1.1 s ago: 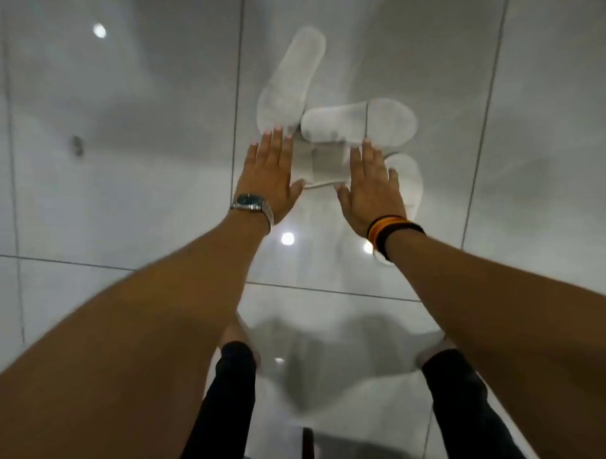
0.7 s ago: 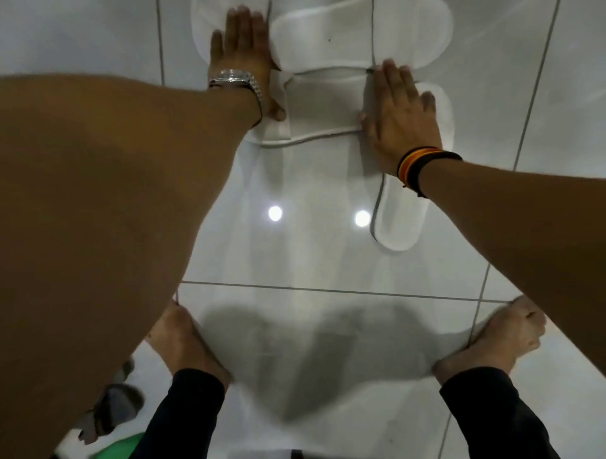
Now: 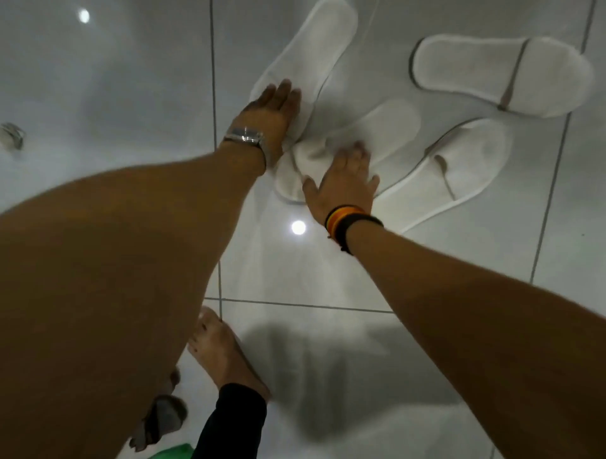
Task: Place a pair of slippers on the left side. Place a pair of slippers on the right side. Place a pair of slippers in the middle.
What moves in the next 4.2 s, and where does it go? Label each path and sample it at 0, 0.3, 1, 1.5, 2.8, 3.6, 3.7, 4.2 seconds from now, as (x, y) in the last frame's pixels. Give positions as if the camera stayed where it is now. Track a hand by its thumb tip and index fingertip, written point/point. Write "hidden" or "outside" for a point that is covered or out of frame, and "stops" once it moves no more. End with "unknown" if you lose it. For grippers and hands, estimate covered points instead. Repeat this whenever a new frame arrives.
white slipper: (303, 68) (262, 106) (234, 99) (234, 103) (234, 103) (234, 103) (234, 103) (208, 103)
white slipper: (350, 147) (348, 95) (288, 86) (289, 91) (289, 91) (289, 91) (289, 91) (270, 94)
white slipper: (502, 75) (502, 75) (502, 75) (502, 75) (528, 82) (539, 95) stops
white slipper: (442, 178) (442, 178) (442, 178) (442, 178) (451, 106) (477, 89) stops
left hand: (273, 138)/(291, 92) (254, 177)/(263, 127) (224, 167)/(231, 115) (391, 202)/(407, 163) (449, 177)/(452, 103) (422, 136)/(425, 71) (373, 132)/(360, 78) (225, 162)/(203, 132)
right hand: (312, 179)/(345, 146) (332, 165)/(339, 119) (294, 164)/(286, 123) (433, 128)/(455, 78) (521, 162)/(530, 137) (491, 175)/(504, 133) (440, 173)/(449, 128) (269, 185)/(267, 142)

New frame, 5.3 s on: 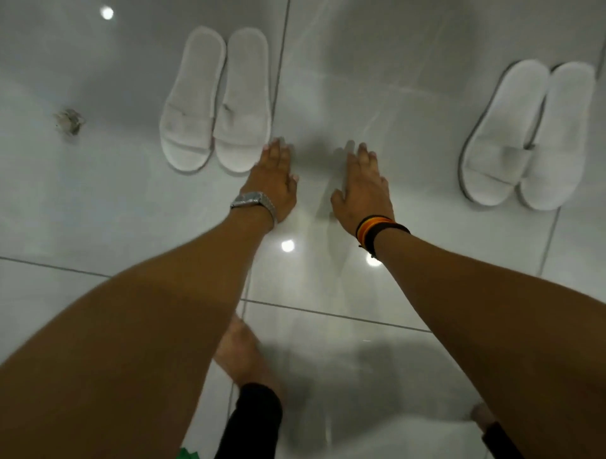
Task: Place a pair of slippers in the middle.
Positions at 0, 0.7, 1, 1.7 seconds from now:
white slipper: (561, 135) outside outside outside
white slipper: (505, 133) (548, 133) (600, 129) outside
left hand: (291, 175)/(281, 143) (582, 203)/(565, 174) outside outside
right hand: (341, 190)/(357, 150) (599, 196)/outside outside outside

